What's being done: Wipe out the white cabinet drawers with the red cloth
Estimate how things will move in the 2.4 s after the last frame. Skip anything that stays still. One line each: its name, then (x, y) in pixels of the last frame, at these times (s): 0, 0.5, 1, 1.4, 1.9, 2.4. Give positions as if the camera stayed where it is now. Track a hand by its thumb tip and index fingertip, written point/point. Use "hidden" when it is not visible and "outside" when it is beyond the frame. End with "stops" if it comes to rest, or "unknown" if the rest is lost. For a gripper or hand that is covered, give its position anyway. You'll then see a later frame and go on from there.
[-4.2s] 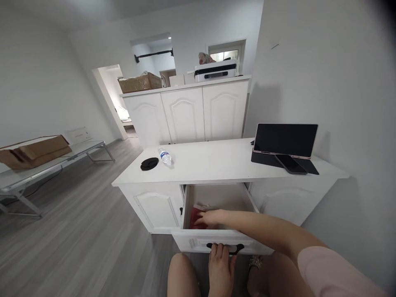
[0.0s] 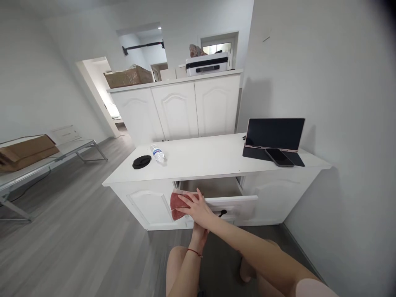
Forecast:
red cloth: (181, 204) (199, 202) (239, 201) (241, 209) (214, 211) (187, 214)
right hand: (186, 210)/(176, 209) (202, 212)/(194, 208) (240, 210)/(232, 206) (238, 215)/(240, 208) unknown

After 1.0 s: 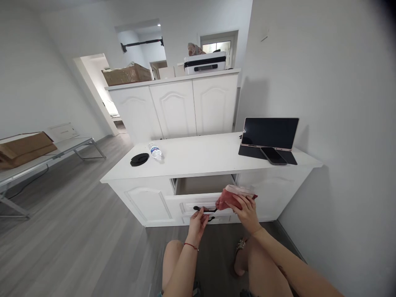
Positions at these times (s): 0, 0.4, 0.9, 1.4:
red cloth: (234, 197) (236, 206) (210, 208) (183, 210)
left hand: (205, 206)/(204, 211) (205, 206)/(204, 211) (204, 210)/(202, 213) (175, 231)/(173, 231)
right hand: (234, 206)/(226, 202) (232, 211)/(235, 204) unknown

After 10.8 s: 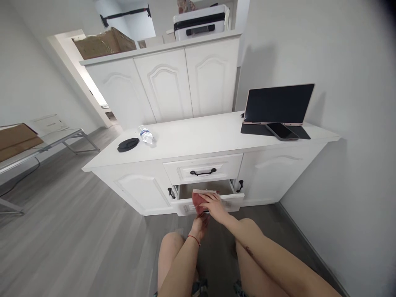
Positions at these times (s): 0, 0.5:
red cloth: (202, 200) (187, 214)
right hand: (204, 206)/(198, 207) (188, 222)/(182, 221)

